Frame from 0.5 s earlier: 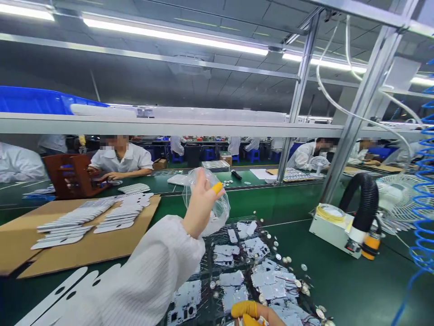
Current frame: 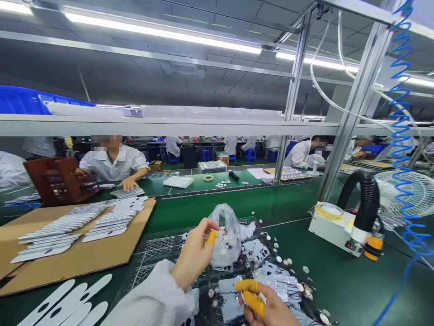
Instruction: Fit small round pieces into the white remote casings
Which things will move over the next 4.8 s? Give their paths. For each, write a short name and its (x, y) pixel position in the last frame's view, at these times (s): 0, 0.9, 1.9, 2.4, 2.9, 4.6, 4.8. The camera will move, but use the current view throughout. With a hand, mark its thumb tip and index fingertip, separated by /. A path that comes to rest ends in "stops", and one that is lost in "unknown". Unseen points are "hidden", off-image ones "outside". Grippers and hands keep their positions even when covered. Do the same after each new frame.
clear plastic bag of round pieces: (224, 237) (216, 242) stops
white remote casing: hidden hidden (150, 273) (178, 272) (187, 271) (181, 276) (179, 268)
small round white button: hidden hidden (196, 278) (199, 262) (194, 269) hidden hidden
white circuit board with wires: hidden hidden hidden hidden hidden (339, 278) (299, 244)
left hand: (216, 241)/(224, 232) (171, 317)/(190, 289) (164, 275)/(162, 274) (194, 267)/(194, 264) (198, 279)/(200, 259) (197, 267)/(196, 273) (192, 262)/(195, 262)

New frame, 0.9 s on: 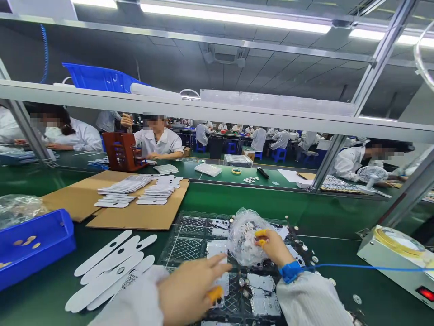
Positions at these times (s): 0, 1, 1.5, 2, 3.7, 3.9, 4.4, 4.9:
white remote casing: hidden (204, 242) (222, 253) (228, 255) (225, 257) (224, 249) stops
small round white button: hidden (236, 260) (236, 246) (231, 250) hidden hidden hidden hidden
white circuit board with wires: hidden hidden hidden hidden (404, 317) (352, 262) (228, 236) (229, 241)
left hand: (216, 286)/(231, 267) (208, 247)/(205, 246) (231, 249)/(230, 245) (234, 260)/(234, 243) (237, 250)/(234, 254) (232, 244)/(233, 244) (222, 243)/(224, 249) (226, 244)/(227, 250)

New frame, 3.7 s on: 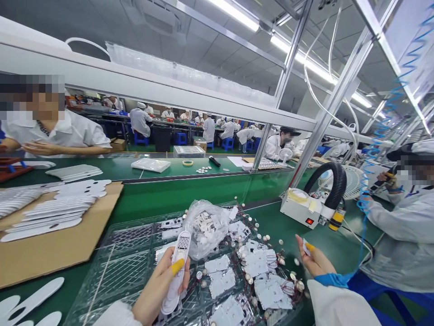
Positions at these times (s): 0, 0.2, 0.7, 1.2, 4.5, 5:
white remote casing: (176, 270) (174, 261) (171, 259) (174, 259) hidden (199, 199)
white circuit board with wires: (306, 247) (280, 223) (177, 245) (180, 249) hidden hidden
left hand: (189, 257)/(187, 262) (182, 252)/(184, 252) (170, 256)/(175, 261) (177, 254)/(178, 260) unknown
right hand: (306, 240)/(311, 244) (278, 219)/(276, 220) (179, 240)/(186, 231) (183, 241)/(193, 234) unknown

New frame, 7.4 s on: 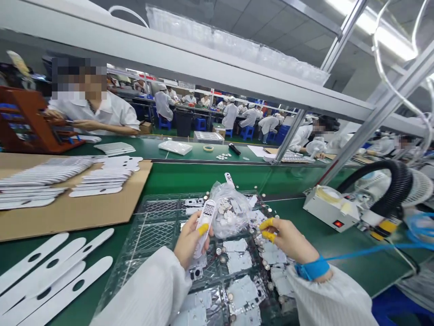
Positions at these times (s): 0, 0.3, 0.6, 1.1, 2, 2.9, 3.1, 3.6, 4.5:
white remote casing: (203, 228) (207, 231) (206, 234) (207, 234) (197, 221) (203, 219) (205, 219) (210, 217) (217, 215)
white circuit board with wires: hidden (275, 253) (284, 245) (333, 257) (207, 221) (209, 220) (210, 220) (212, 219) (213, 216)
left hand: (211, 224)/(210, 218) (212, 222)/(214, 221) (213, 225)/(214, 223) (216, 225)/(215, 226) (199, 215)/(209, 223) (202, 215)/(209, 223) (207, 220)/(209, 225) (210, 222)/(210, 226) (210, 224)/(213, 218)
right hand: (268, 235)/(261, 232) (276, 258)/(270, 249) (278, 249)/(280, 245) (335, 237)/(337, 246) (212, 214)/(217, 204) (217, 212)/(220, 208) (218, 214)/(220, 207) (218, 211)/(217, 210) (220, 210)/(220, 210)

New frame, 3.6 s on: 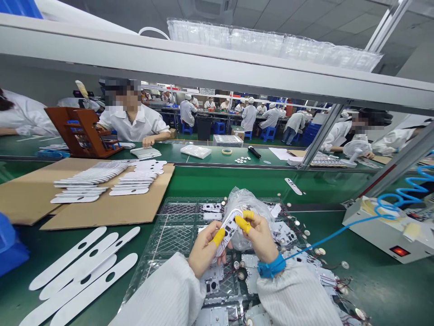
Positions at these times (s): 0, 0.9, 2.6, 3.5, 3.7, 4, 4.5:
white remote casing: (227, 232) (234, 229) (210, 193) stops
white remote casing: (97, 289) (97, 289) hidden (116, 265) (184, 243) (224, 230) (218, 230)
left hand: (228, 231)/(227, 236) (227, 233)/(230, 226) (188, 176)/(188, 174) (125, 272)/(128, 270) (192, 228)/(191, 229) (222, 229)/(225, 228) (226, 243)/(225, 228)
right hand: (236, 220)/(235, 218) (238, 220)/(238, 219) (245, 224)/(244, 221) (237, 228)/(235, 224) (234, 231)/(234, 223) (230, 227)/(232, 225) (226, 229)/(229, 229)

